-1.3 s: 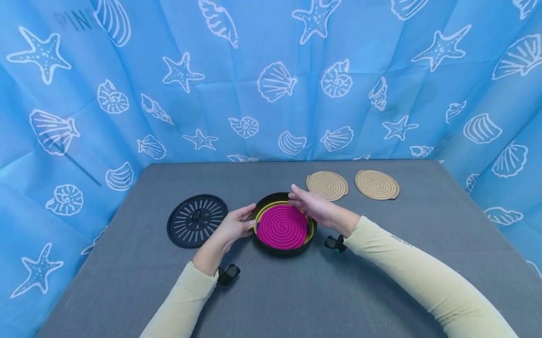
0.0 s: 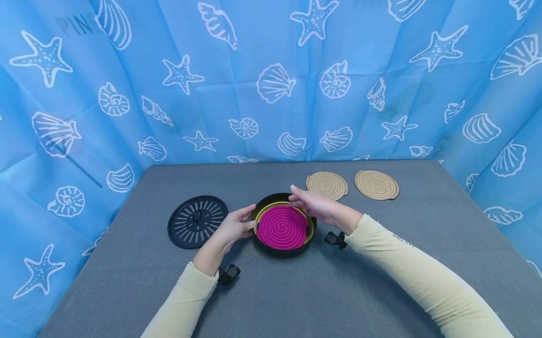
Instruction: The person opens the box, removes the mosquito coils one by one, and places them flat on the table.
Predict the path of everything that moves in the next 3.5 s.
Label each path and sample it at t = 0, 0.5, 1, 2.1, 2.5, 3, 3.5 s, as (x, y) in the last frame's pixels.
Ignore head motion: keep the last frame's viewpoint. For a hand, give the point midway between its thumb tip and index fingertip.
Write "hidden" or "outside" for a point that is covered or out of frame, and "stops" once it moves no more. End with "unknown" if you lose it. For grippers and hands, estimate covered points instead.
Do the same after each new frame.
magenta mosquito coil: (282, 227) (282, 225) (281, 224) (300, 213) (321, 200) (343, 189) (362, 181)
right hand: (297, 194) (296, 194) (293, 205) (319, 198) (340, 188) (362, 179) (385, 173)

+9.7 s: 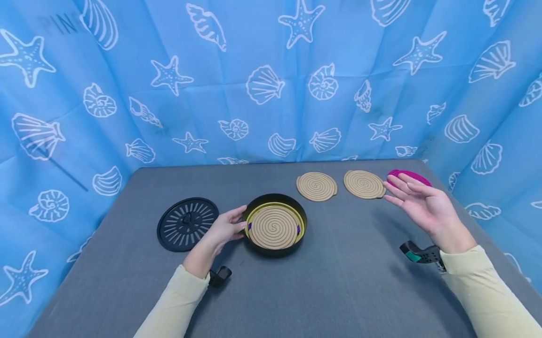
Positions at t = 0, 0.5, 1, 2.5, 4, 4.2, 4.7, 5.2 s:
right hand: (407, 173) (374, 181) (350, 192) (290, 205) (288, 202) (286, 204) stops

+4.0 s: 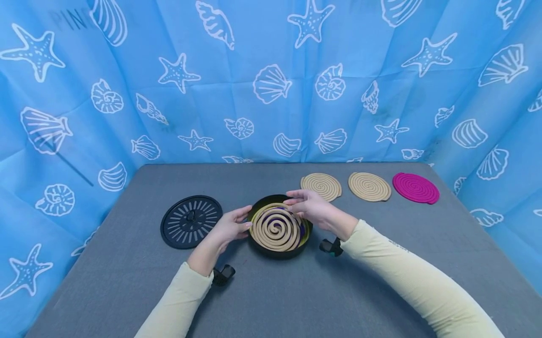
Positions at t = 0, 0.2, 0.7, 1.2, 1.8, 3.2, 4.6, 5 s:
beige mosquito coil: (276, 227) (277, 227) (276, 229) (276, 228) (278, 226) (287, 217) (341, 224) (340, 227)
right hand: (293, 202) (291, 204) (289, 205) (288, 203) (286, 200) (299, 198) (362, 211) (363, 216)

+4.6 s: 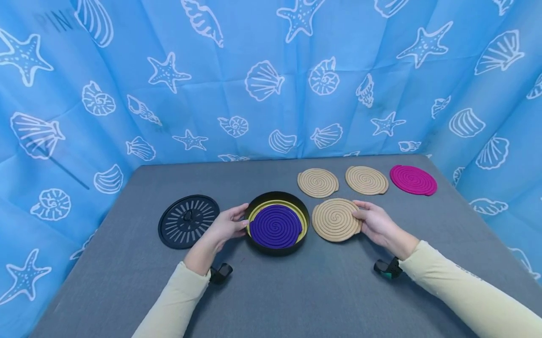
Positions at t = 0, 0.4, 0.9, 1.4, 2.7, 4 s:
right hand: (359, 207) (359, 211) (369, 206) (363, 195) (295, 194) (283, 199)

